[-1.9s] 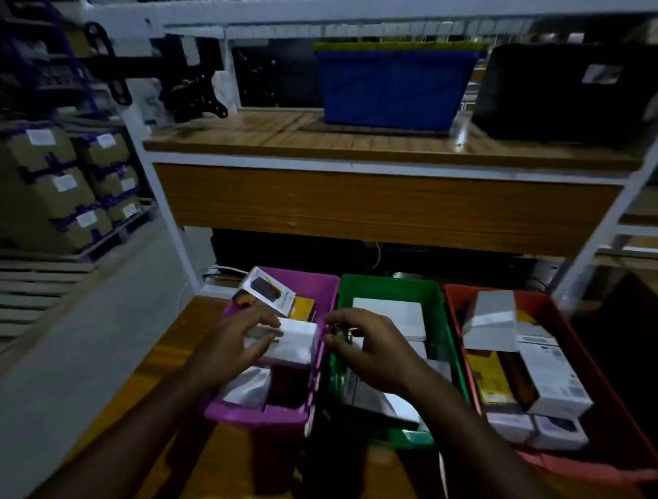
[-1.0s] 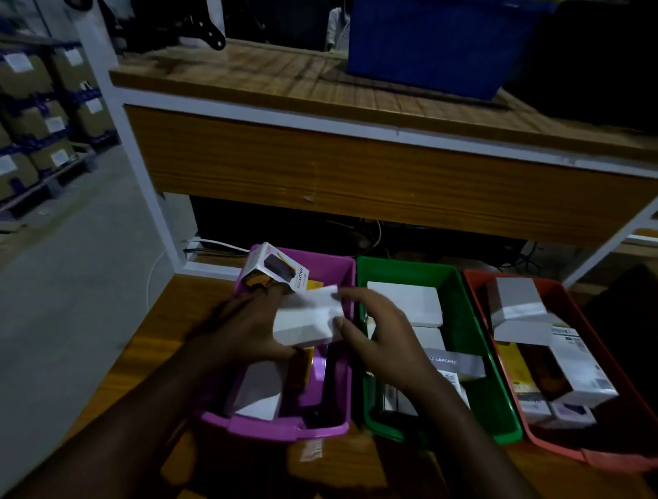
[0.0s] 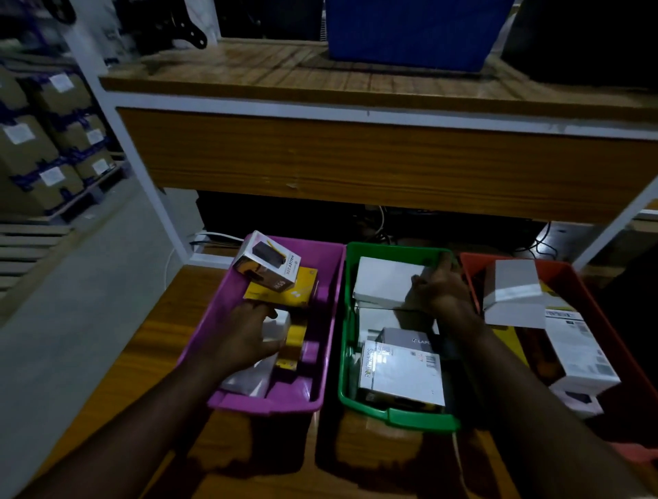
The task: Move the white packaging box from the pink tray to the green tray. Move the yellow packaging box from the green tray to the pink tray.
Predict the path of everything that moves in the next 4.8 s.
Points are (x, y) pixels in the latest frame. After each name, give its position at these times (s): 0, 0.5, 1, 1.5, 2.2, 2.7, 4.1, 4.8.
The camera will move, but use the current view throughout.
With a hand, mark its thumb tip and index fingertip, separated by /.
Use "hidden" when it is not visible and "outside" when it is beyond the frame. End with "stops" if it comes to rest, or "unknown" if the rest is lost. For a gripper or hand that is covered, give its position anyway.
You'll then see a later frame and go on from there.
plain white box: (258, 355) (268, 342) (376, 287) (418, 309) (409, 314) (393, 332) stops
yellow and grey box: (405, 340) (405, 340) (394, 337) (406, 340) (405, 338) (408, 341) (294, 299) (236, 353)
left hand: (286, 345)/(276, 318) (280, 360)/(265, 311) (362, 318)/(384, 260) (399, 322)/(431, 292) (402, 319)/(408, 312) (395, 361)/(400, 327) (294, 289)/(285, 270) (252, 369)/(255, 329)
right hand: (412, 275)/(438, 262) (390, 299)/(401, 262) (402, 327)/(411, 350) (439, 334)/(431, 339) (431, 341)/(425, 337) (411, 353)/(419, 339) (321, 289)/(326, 252) (271, 346)/(280, 328)

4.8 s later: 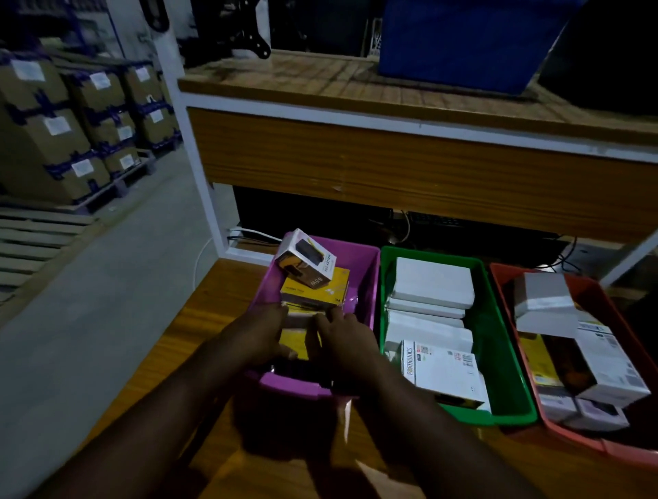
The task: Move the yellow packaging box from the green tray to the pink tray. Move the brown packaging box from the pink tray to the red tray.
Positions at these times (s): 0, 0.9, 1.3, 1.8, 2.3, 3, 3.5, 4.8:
plain white box: (545, 303) (545, 303) (545, 303) (545, 303) (545, 303) (540, 298) (536, 294) (422, 321)
yellow and grey box: (297, 333) (306, 319) (293, 316) stops
brown and white 65W charger box: (305, 258) (305, 258) (305, 258) (312, 262) (321, 255) (379, 275) (382, 278) (376, 280)
white Portronics charger box: (442, 371) (442, 371) (429, 369) (420, 365) (423, 365) (430, 375) stops
left hand: (295, 355)/(297, 319) (300, 339)/(316, 307) (372, 335)/(378, 319) (321, 278)/(320, 235) (327, 278)/(320, 237) (385, 301)/(365, 256) (389, 306)/(369, 259) (382, 307)/(361, 261)
right hand: (313, 335)/(319, 320) (323, 336)/(321, 318) (412, 377)/(416, 332) (398, 340)/(404, 324) (412, 338)/(411, 332) unknown

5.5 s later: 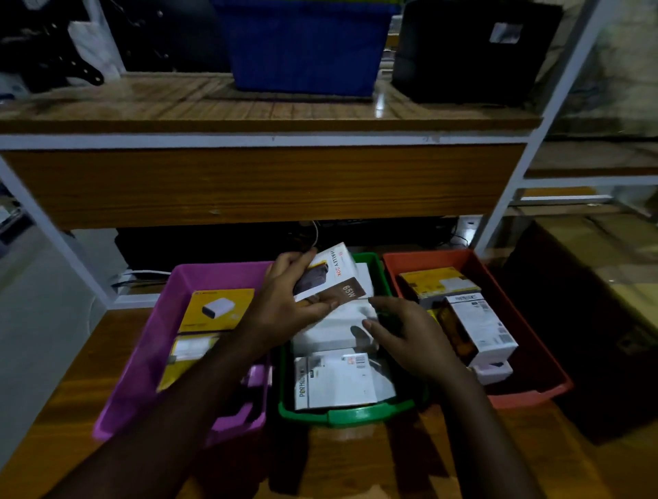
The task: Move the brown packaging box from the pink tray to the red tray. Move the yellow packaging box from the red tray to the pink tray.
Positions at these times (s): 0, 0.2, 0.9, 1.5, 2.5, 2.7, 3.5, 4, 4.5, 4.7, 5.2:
brown and white 65W charger box: (329, 278) (398, 264) (454, 270) (491, 322) (467, 374) stops
yellow and grey box: (432, 335) (432, 335) (432, 335) (432, 335) (464, 324) (465, 322) (413, 260) (391, 272) (384, 274) (380, 275) (295, 278)
yellow box with charger picture: (439, 284) (439, 284) (439, 284) (439, 284) (439, 284) (439, 284) (439, 284) (438, 284) (443, 283) (435, 275) (378, 272)
white Portronics charger box: (478, 329) (478, 329) (490, 321) (509, 351) (516, 331) (518, 329) (534, 346) (542, 355) stops
left hand: (334, 302)/(313, 248) (396, 286)/(379, 240) (460, 286)/(430, 247) (499, 304)/(478, 311) (429, 331)/(435, 328) (447, 339)/(441, 308) (407, 272)/(379, 252) (389, 286)/(361, 266) (384, 288)/(353, 269) (377, 293)/(350, 272) (298, 304)/(271, 277)
right hand: (367, 322)/(369, 300) (435, 327)/(431, 316) (477, 332)/(505, 314) (491, 338)/(502, 286) (513, 390)/(493, 330) (520, 390)/(498, 333) (462, 301)/(444, 279) (406, 321)/(422, 271) (415, 294)/(427, 272) (434, 282)/(441, 254) (418, 277)/(425, 260)

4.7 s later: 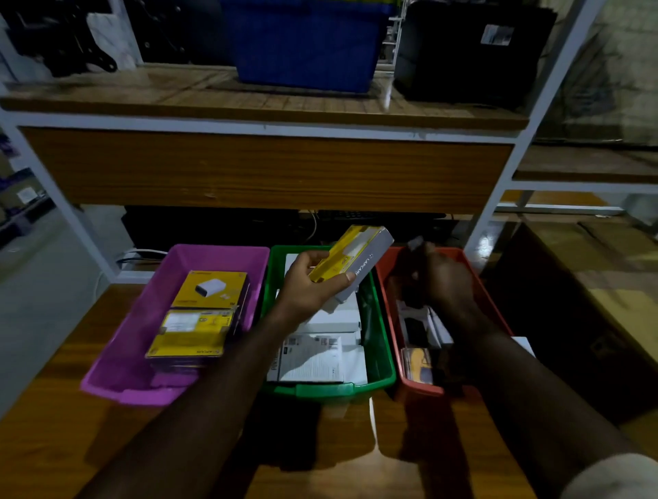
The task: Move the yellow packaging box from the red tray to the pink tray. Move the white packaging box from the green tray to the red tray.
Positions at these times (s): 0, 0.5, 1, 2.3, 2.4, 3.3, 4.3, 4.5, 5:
yellow and grey box: (352, 260) (271, 255) (196, 273) (206, 277) stops
yellow box with charger picture: (416, 270) (340, 258) (217, 296) (196, 322) (194, 323) (196, 326) (203, 320) (185, 322) (185, 322)
left hand: (351, 279)/(329, 260) (271, 282)/(252, 258) (188, 305)/(184, 273) (173, 356)/(192, 292) (173, 352)/(199, 304) (209, 304)/(205, 276) (207, 300)/(206, 273) (214, 290)/(224, 275) (307, 371)/(309, 322)
right hand: (415, 276)/(424, 249) (385, 264)/(394, 249) (280, 297)/(271, 265) (207, 336)/(221, 299) (193, 344)/(227, 283) (226, 288)/(223, 298) (224, 283)/(211, 288) (210, 276)/(207, 264) (301, 386)/(321, 319)

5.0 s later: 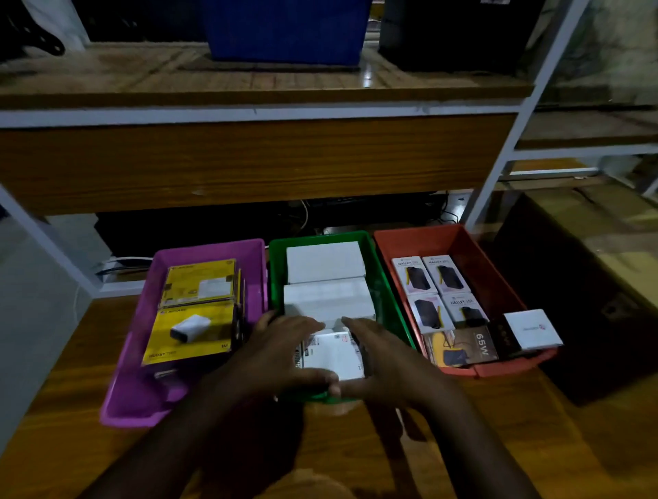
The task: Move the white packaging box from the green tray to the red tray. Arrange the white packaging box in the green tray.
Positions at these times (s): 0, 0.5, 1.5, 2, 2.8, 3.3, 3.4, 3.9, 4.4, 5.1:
brown and white 65W charger box: (462, 347) (462, 347) (462, 347) (462, 347) (462, 347) (462, 347) (453, 347) (455, 322) (452, 312) (457, 312)
white Portronics charger box: (329, 357) (351, 348) (425, 255) stops
white Portronics charger box: (527, 332) (527, 332) (478, 316) (504, 328) (451, 259) (457, 260) stops
left hand: (337, 373)/(326, 319) (345, 386)/(338, 325) (448, 255)/(402, 235) (459, 274)/(408, 246) (417, 283)/(422, 258) (424, 289)/(437, 263) (427, 297)/(442, 279) (441, 329)/(452, 293) (450, 333)/(436, 282) (453, 338)/(435, 286)
right hand: (332, 389)/(340, 315) (354, 377)/(355, 305) (490, 315)/(483, 298) (511, 338)/(513, 297) (451, 293)/(463, 273) (457, 292)/(458, 279) (458, 346)/(447, 321) (451, 331)/(451, 302) (446, 315)/(454, 285) (445, 341)/(450, 284)

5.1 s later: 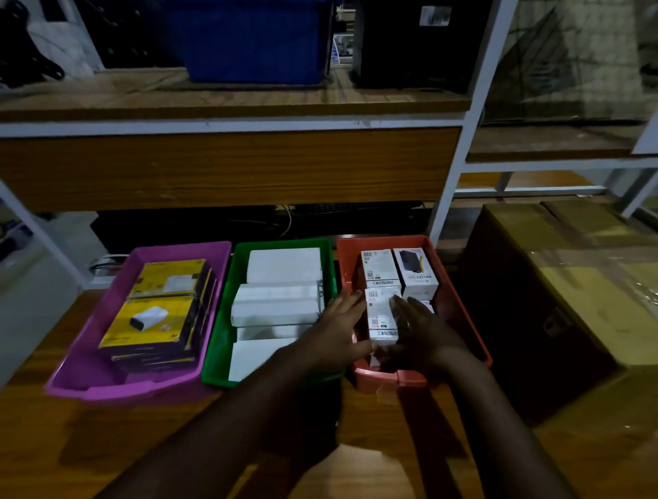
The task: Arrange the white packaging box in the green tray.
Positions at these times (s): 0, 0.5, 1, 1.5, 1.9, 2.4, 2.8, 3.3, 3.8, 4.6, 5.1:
plain white box: hidden hidden hidden (278, 317) (284, 317) (281, 320) (251, 264) (219, 289) (231, 302) (220, 291) (221, 297)
plain white box: (277, 305) (277, 305) (263, 302) (290, 252) (295, 255) (292, 266) (328, 249) (237, 271) (189, 260) (170, 254) (173, 260)
left hand: (380, 342)/(372, 291) (232, 307)/(244, 291) (239, 306)/(246, 287) (277, 324)/(267, 322) (287, 341)/(267, 343) (277, 340)/(273, 304) (257, 272)/(244, 265) (218, 276)/(247, 273) (185, 264)/(202, 258) (162, 258)/(188, 252) (171, 264)/(190, 257)
right hand: (381, 347)/(395, 292) (249, 318)/(245, 304) (291, 322)/(288, 295) (302, 271)/(313, 254) (307, 274)/(316, 256) (303, 286)/(309, 270) (329, 280)/(342, 266) (249, 336)/(261, 295) (260, 382)/(266, 339) (266, 378)/(266, 323) (265, 378)/(256, 328)

